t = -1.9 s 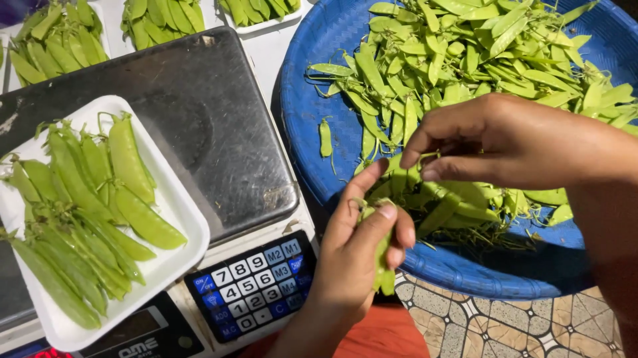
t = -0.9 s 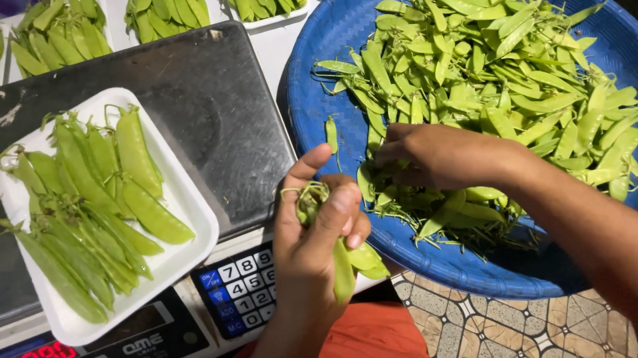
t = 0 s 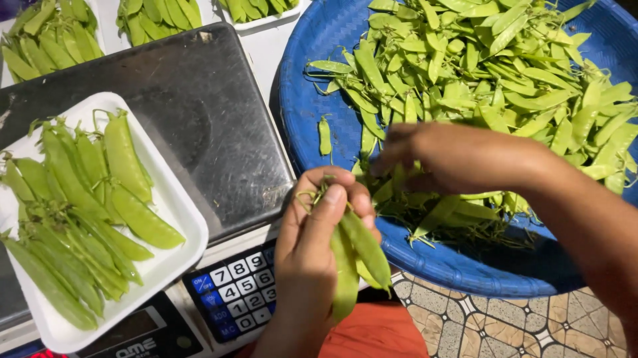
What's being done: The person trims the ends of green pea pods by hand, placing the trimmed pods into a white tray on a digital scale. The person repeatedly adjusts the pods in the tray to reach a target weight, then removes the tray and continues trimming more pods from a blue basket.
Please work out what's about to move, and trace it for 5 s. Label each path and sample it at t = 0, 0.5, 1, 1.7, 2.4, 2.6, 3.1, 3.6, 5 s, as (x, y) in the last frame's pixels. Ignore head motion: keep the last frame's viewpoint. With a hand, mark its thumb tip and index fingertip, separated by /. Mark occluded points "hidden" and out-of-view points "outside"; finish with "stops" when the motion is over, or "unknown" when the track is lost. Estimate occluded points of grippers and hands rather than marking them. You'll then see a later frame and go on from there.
bunch of green pea pods: (349, 249) (353, 252) (354, 244) (367, 235) (329, 258) (325, 258) (329, 259) (341, 222) (345, 233)
long green pea pod: hidden hidden hidden (351, 122) (339, 110) (344, 113) (363, 117) (360, 207) hidden
left hand: (339, 192)/(348, 186) (345, 190)/(352, 180) (373, 201)/(357, 177) (386, 217)/(388, 195) (321, 193)/(329, 216) (322, 193)/(323, 221) (324, 190)/(330, 202) (336, 185)/(322, 163) (363, 199)/(340, 177)
right hand: (410, 190)/(369, 176) (421, 170)/(425, 157) (426, 155)/(399, 67) (404, 136)/(399, 145) (345, 137)/(345, 130) (363, 126)/(360, 118) (381, 120)/(384, 138) (369, 200)/(368, 211) (392, 197)/(391, 178)

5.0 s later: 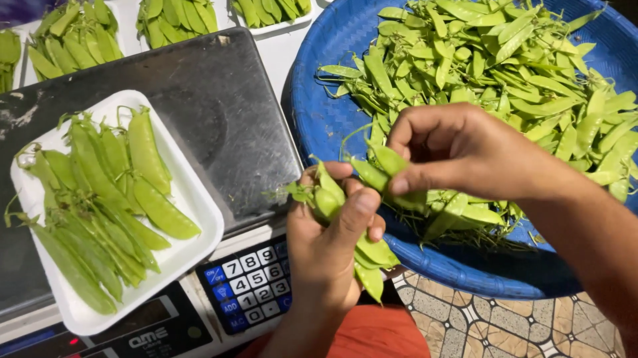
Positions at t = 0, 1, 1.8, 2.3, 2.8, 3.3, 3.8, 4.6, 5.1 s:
bunch of green pea pods: (351, 229) (349, 230) (359, 227) (322, 236) (344, 233) (328, 236) (319, 233) (335, 238) (328, 236)
flat green pea pod: hidden hidden (408, 168) (346, 239) hidden hidden hidden hidden hidden
slender green pea pod: hidden hidden hidden (395, 237) (436, 138) (341, 231) (329, 234) hidden hidden
left hand: (369, 196)/(347, 175) (352, 182)/(354, 168) (378, 190)/(364, 166) (324, 211)/(327, 197) (354, 198)/(361, 182) (340, 202)/(330, 191) (327, 194)/(322, 184) (353, 208)/(348, 189) (358, 219)/(343, 182)
right hand: (397, 195)/(396, 176) (417, 173)/(423, 170) (432, 175)/(412, 156) (407, 257)/(391, 235) (417, 142)/(427, 127) (364, 163)/(363, 156) (368, 160)/(368, 155) (368, 181)/(368, 172) (403, 122)/(402, 121)

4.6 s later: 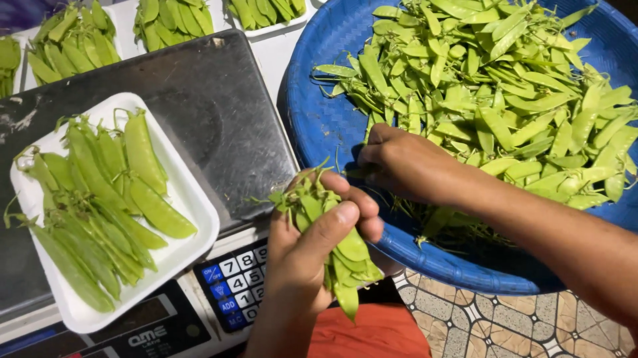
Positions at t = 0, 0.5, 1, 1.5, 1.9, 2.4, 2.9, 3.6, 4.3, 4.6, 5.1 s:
bunch of green pea pods: (331, 239) (324, 237) (329, 241) (360, 228) (355, 226) (331, 235) (318, 236) (338, 224) (319, 237) (334, 225) (328, 233)
left hand: (349, 209)/(344, 190) (354, 219)/(339, 183) (303, 193)/(340, 200) (404, 217)/(378, 194) (361, 200)/(357, 187) (343, 213)/(336, 191) (330, 209)/(319, 193) (364, 201)/(343, 179) (337, 209)/(324, 193) (371, 211)/(343, 186) (341, 213)/(327, 197)
right hand: (366, 181)/(365, 172) (399, 122)/(398, 121) (416, 193)/(427, 189) (403, 232)/(407, 230) (390, 202)/(388, 209) (385, 134)/(360, 132) (377, 141)/(370, 117) (369, 192)/(376, 180) (397, 131)/(390, 120) (377, 186)/(382, 174) (405, 165)/(398, 155)

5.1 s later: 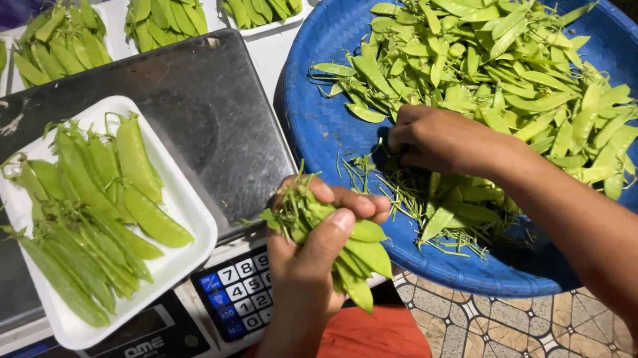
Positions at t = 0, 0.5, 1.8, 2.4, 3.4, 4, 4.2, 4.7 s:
bunch of green pea pods: (332, 239) (329, 234) (347, 216) (343, 237) (281, 260) (72, 211) (93, 159) (123, 143)
left hand: (345, 217)/(330, 201) (375, 222)/(343, 208) (385, 204)/(368, 193) (364, 213)/(352, 195) (278, 215)/(280, 179) (17, 236)/(39, 170) (5, 99)/(29, 73) (79, 94)/(62, 69)
right hand: (405, 165)/(399, 154) (399, 153)/(378, 132) (386, 198)/(384, 190) (395, 167)/(376, 137) (286, 278)/(300, 276) (159, 277)/(134, 166) (73, 132)/(63, 125) (109, 125)/(126, 131)

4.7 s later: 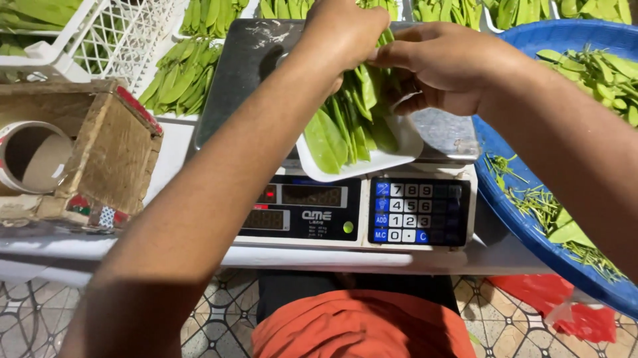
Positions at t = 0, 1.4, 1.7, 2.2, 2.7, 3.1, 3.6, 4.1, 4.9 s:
bunch of green pea pods: (369, 70) (352, 73) (352, 81) (353, 81) (354, 80) (350, 77) (349, 83) (349, 84) (358, 93)
left hand: (383, 23)/(367, 6) (300, 58)/(304, 72) (356, 22)/(319, 57) (347, 51)/(341, 60) (317, 23)/(317, 24) (297, 37)/(287, 18) (283, 31)/(265, 0) (317, 65)/(300, 59) (326, 17)/(308, 24)
right hand: (372, 53)/(370, 64) (368, 66)/(381, 78) (352, 65)/(368, 77) (365, 73)/(377, 82) (368, 74)/(376, 84) (363, 70)/(368, 63) (352, 112)/(356, 87) (356, 122)/(367, 27) (389, 91)/(384, 77)

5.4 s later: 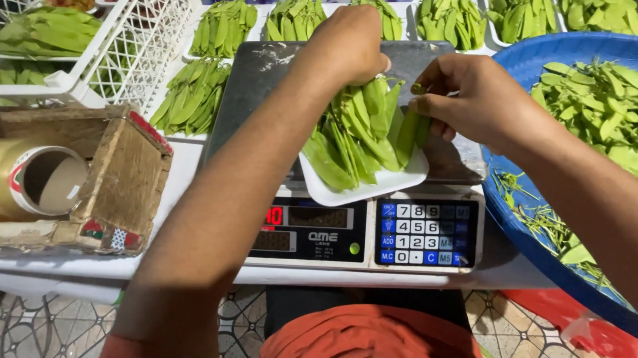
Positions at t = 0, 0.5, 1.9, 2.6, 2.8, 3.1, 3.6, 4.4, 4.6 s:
small green pea pod: hidden hidden hidden hidden hidden (566, 170) (577, 179) (528, 196) (504, 183)
left hand: (387, 67)/(367, 68) (375, 59)/(380, 53) (320, 143)/(323, 130) (466, 239)/(469, 228) (487, 278)/(491, 286) (501, 311)/(523, 312) (585, 267)/(591, 264) (541, 203)/(548, 195) (519, 190)/(527, 184)
right hand: (414, 102)/(416, 100) (398, 93)/(383, 88) (389, 114)/(374, 85) (577, 177)/(547, 162) (572, 189)/(554, 167) (571, 179)/(580, 176) (590, 174)/(592, 197) (583, 176)/(571, 166) (529, 187)/(484, 170)

